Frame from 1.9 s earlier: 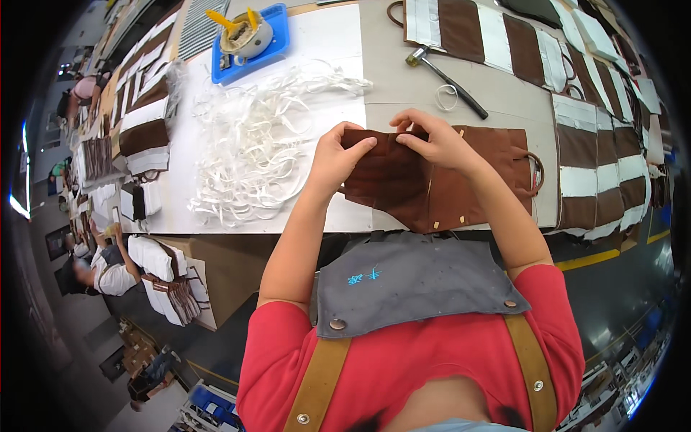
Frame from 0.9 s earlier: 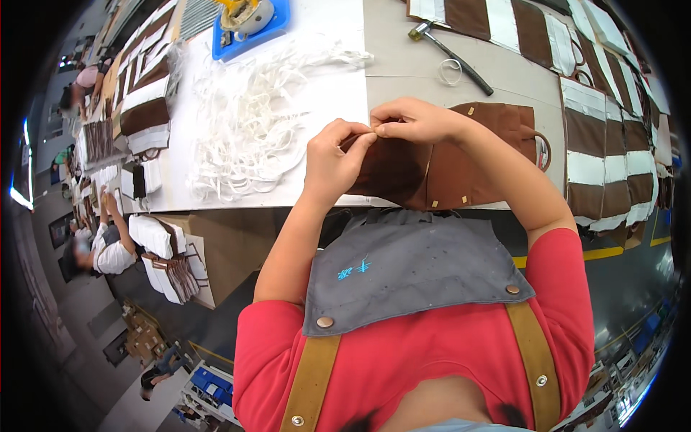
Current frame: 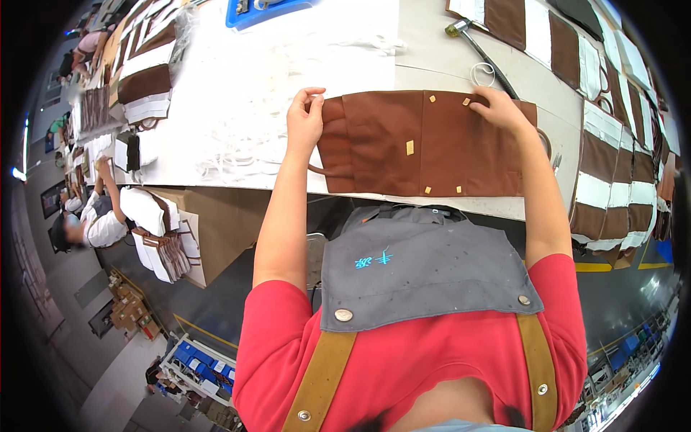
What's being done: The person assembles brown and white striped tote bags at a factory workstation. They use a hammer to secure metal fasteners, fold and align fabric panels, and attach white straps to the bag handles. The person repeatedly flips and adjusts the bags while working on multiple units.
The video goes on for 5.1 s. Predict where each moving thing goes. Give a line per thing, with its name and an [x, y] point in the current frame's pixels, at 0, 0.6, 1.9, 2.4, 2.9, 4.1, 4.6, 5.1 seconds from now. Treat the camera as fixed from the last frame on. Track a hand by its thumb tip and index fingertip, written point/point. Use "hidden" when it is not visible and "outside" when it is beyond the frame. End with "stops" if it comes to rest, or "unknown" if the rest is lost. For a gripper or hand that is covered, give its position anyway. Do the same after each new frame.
brown and white striped tote bag panel: [426, 144] [441, 120] stops
left hand: [321, 96]/[325, 91] [344, 175]/[350, 168] [365, 195]/[366, 173] [372, 191]/[368, 169] [370, 193]/[380, 178] [399, 183]/[407, 166] [345, 133]/[319, 113] [340, 137]/[330, 132]
right hand: [472, 103]/[472, 95] [484, 174]/[481, 162] [386, 178]/[375, 172] [388, 181]/[374, 170] [433, 179]/[420, 167] [446, 175]/[438, 165] [481, 145]/[483, 132] [494, 88]/[497, 79]

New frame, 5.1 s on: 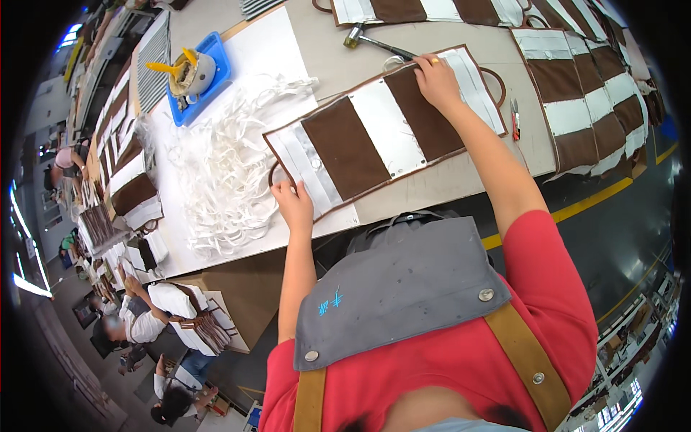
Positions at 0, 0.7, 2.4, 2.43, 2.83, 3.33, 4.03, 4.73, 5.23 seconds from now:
brown and white striped tote bag panel: [387, 130] [394, 145] stops
left hand: [303, 184]/[293, 183] [357, 134]/[346, 116] [362, 138]/[360, 120] [362, 138]/[360, 120] [361, 137]/[359, 120] [362, 136]/[359, 119] [368, 125]/[361, 105] [374, 133]/[370, 111] [370, 137]/[360, 116]
right hand: [418, 72]/[417, 62] [380, 108]/[368, 105] [372, 98]/[374, 97] [372, 97]/[374, 96] [377, 96]/[374, 96] [387, 108]/[374, 99] [390, 112]/[377, 99] [389, 109]/[371, 94] [391, 111]/[375, 94]

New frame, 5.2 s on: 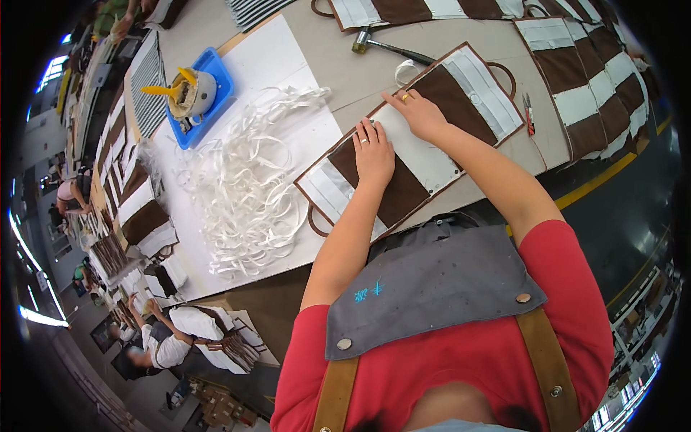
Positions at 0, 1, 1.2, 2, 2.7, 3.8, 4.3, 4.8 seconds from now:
black-handled hammer: [397, 51] [401, 50] [399, 49] [404, 49] [435, 134] [397, 137] [401, 148] [483, 166]
left hand: [388, 143]/[376, 122] [376, 159]/[366, 138] stops
right hand: [407, 114]/[389, 99] [410, 65]/[404, 57] [405, 55]/[401, 46] [387, 31]/[379, 22] [427, 123]/[424, 104] [389, 136]/[374, 111] [398, 148]/[386, 128] [479, 168]/[478, 152]

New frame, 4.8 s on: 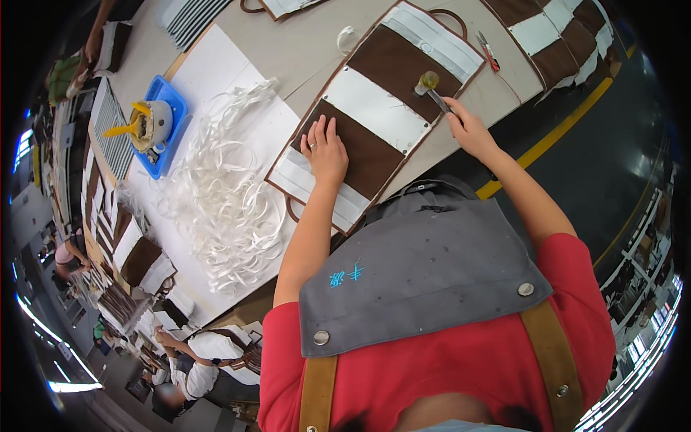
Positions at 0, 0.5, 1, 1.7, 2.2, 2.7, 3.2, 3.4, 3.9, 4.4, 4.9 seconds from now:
brown and white striped tote bag panel: [378, 111] [374, 109] [369, 111] [343, 97] stops
black-handled hammer: [451, 113] [468, 151] [468, 149] [467, 131] [465, 135] [438, 108] [434, 125] [443, 124] [439, 121] [452, 123] [438, 127]
left hand: [339, 139]/[335, 122] [426, 156]/[427, 131] [427, 159]/[427, 132] [391, 120]/[387, 113] [397, 107]/[390, 107] [387, 119]/[386, 113] [380, 121]/[381, 113] [385, 140]/[387, 124] [411, 140]/[396, 116] [404, 140]/[399, 118] [396, 136]/[390, 120]
right hand: [448, 116]/[443, 101] [466, 154]/[461, 133] [469, 152]/[462, 130] [466, 134]/[457, 112] [464, 139]/[454, 116] [440, 119]/[422, 93] [440, 130]/[419, 106] [442, 131]/[428, 104] [436, 126]/[425, 102] [451, 127]/[440, 103] [441, 130]/[423, 105]

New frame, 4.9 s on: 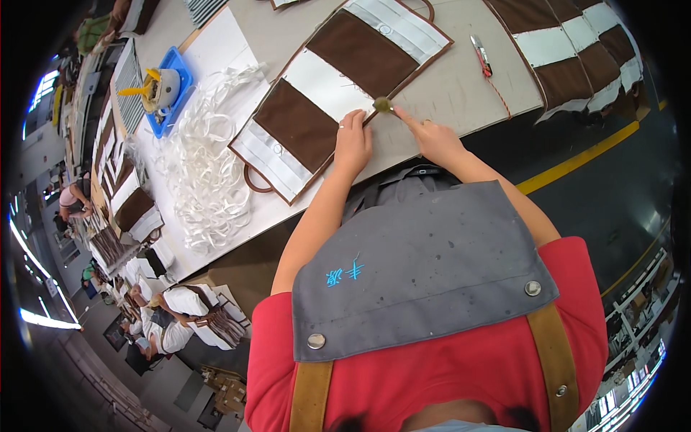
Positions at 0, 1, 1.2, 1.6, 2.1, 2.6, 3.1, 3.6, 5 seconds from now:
black-handled hammer: [412, 126] [414, 118] [410, 126] [406, 127] [389, 143] [382, 143] [368, 149] [476, 95] [479, 83]
left hand: [370, 130]/[368, 114] [377, 147]/[368, 124] [385, 141]/[373, 116] [363, 152]/[349, 129] [352, 154]/[345, 139] [348, 170]/[343, 151] [343, 171]/[340, 154] [275, 205]/[273, 200] [267, 166]/[263, 156]
right hand: [417, 130]/[398, 102] [419, 124]/[403, 97] [418, 135]/[397, 109] [412, 132]/[391, 107] [401, 144]/[370, 128] [398, 144]/[370, 128] [389, 141]/[358, 128] [485, 102]/[483, 84] [442, 17]/[441, 15]

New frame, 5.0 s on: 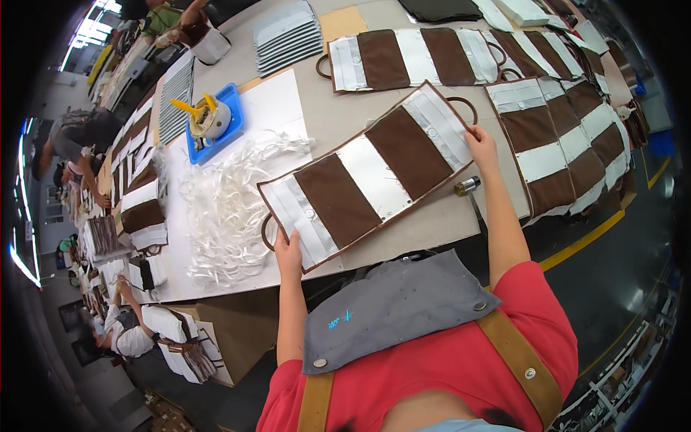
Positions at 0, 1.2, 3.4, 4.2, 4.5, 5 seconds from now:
brown and white striped tote bag panel: [374, 178] [386, 164] [544, 160] stops
left hand: [294, 231]/[292, 221] [301, 209]/[294, 196] [353, 200]/[354, 184] [361, 169]/[351, 152] [366, 170]/[355, 154] [367, 172]/[356, 155]
right hand: [464, 133]/[463, 131] [487, 141]/[487, 140] [540, 189]/[539, 189] [463, 112]/[463, 104] [421, 99]/[418, 88] [374, 96]/[374, 89]

